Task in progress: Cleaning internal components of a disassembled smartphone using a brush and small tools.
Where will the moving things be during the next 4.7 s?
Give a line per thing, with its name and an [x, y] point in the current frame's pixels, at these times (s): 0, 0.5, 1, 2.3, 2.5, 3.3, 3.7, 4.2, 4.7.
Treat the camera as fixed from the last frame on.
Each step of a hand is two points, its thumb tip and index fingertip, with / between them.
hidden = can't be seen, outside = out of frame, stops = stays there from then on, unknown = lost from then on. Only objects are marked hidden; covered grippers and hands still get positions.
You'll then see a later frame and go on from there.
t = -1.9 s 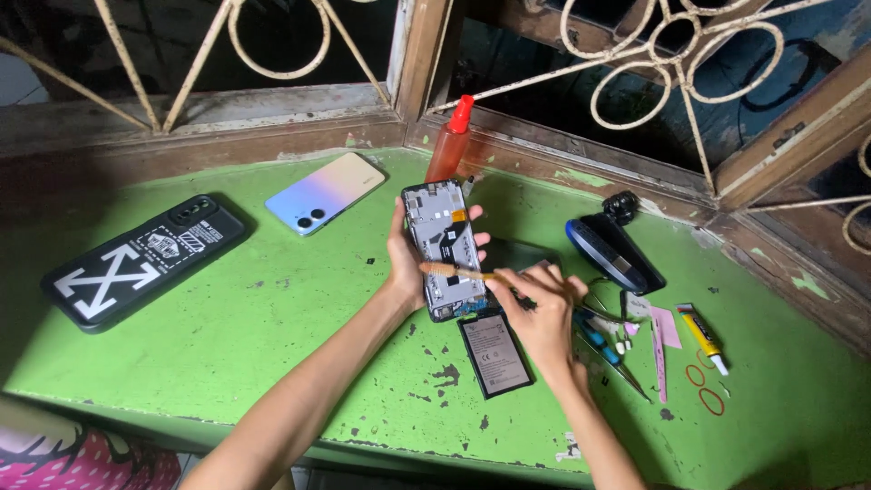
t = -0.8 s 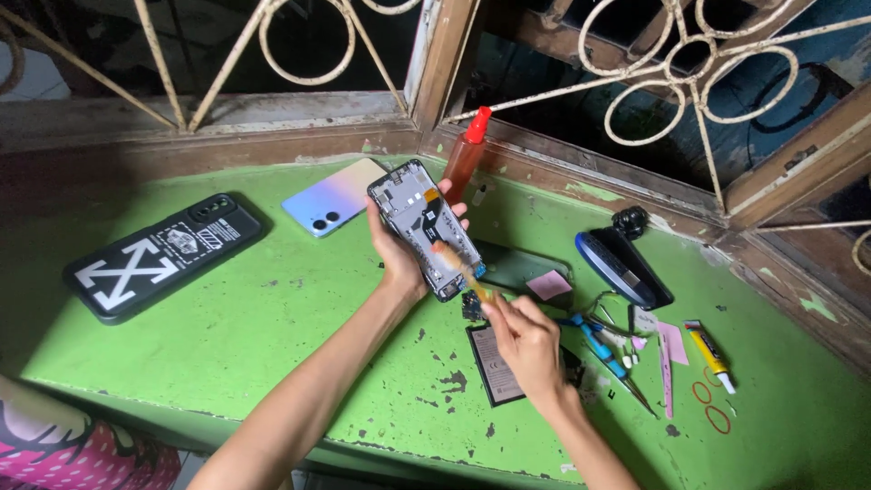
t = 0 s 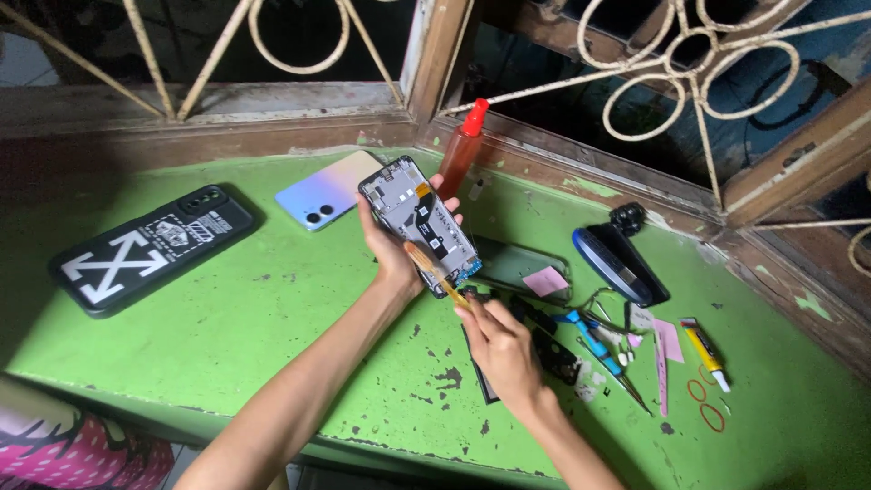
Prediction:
disassembled smartphone frame: [419, 226] [432, 232] [434, 234] [461, 271] [462, 274] [461, 286] [462, 285] [464, 291] [465, 298]
orange toothbrush: [446, 284] [465, 267] [459, 278] [541, 268] [534, 283] [525, 285] [527, 280] [522, 284] [514, 290]
left hand: [356, 192]/[423, 173] [372, 193]/[438, 180] [376, 195]/[450, 179] [457, 200]/[513, 246] [459, 204]/[508, 260] [476, 215]/[516, 272] [475, 214]/[514, 268] [484, 221]/[519, 276] [469, 226]/[496, 255]
right hand: [457, 320]/[463, 304] [468, 308]/[475, 295] [479, 318]/[470, 311] [555, 293]/[555, 268] [556, 303]/[555, 292] [550, 296]/[547, 289] [550, 291]/[548, 279] [546, 294]/[543, 285] [542, 300]/[534, 293]

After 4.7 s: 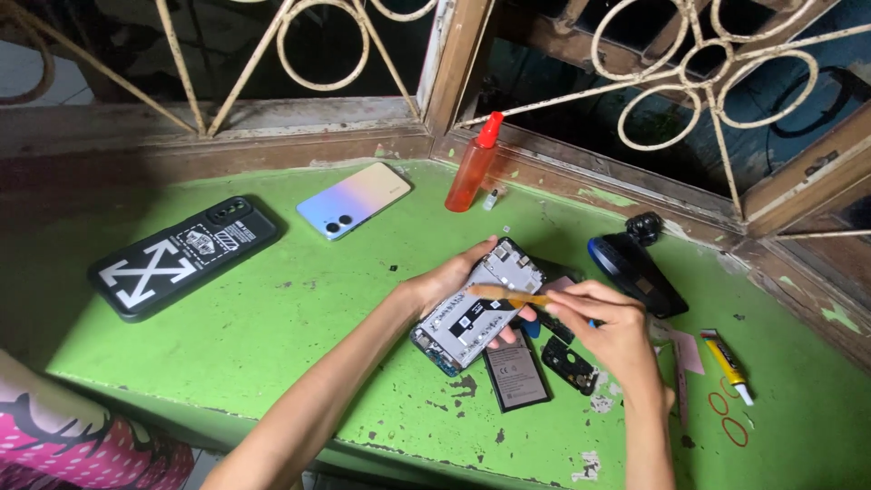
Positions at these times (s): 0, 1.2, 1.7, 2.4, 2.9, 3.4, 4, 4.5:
disassembled smartphone frame: [478, 305] [479, 288] [480, 280] [481, 285] [484, 292] [481, 303] [475, 305] [472, 276]
orange toothbrush: [527, 297] [525, 277] [529, 272] [520, 273] [531, 281] [533, 292] [529, 297] [514, 297]
left hand: [481, 234]/[508, 263] [479, 215]/[523, 264] [471, 204]/[526, 250] [474, 210]/[527, 257] [485, 218]/[528, 266] [499, 234]/[533, 290] [497, 234]/[531, 297] [456, 201]/[512, 239]
right hand: [555, 308]/[547, 300] [547, 293]/[546, 284] [556, 291]/[558, 282] [541, 293]/[542, 282] [553, 295]/[551, 287] [559, 307]/[554, 301] [558, 311]/[550, 307] [542, 311]/[537, 299]

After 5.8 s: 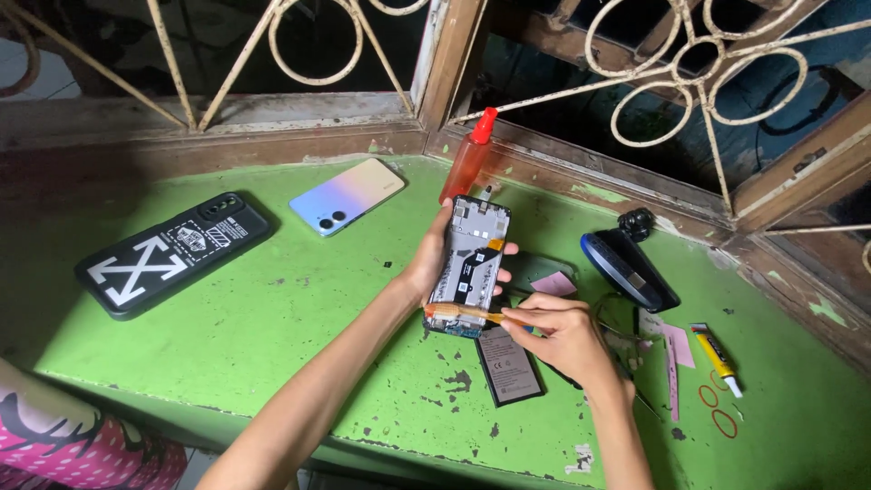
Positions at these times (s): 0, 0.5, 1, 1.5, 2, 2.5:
disassembled smartphone frame: [468, 267] [459, 255] [435, 231] [412, 221] [443, 244] [457, 259]
orange toothbrush: [485, 314] [512, 312] [488, 298] [484, 298] [495, 310] [499, 315]
left hand: [447, 196]/[509, 227] [435, 188]/[495, 210] [377, 193]/[444, 178] [346, 203]/[408, 175] [393, 194]/[461, 195] [427, 208]/[481, 223]
right hand: [506, 322]/[495, 318] [535, 322]/[526, 316] [516, 316]/[521, 301] [508, 316]/[513, 301] [521, 319]/[526, 302] [521, 321]/[516, 312]

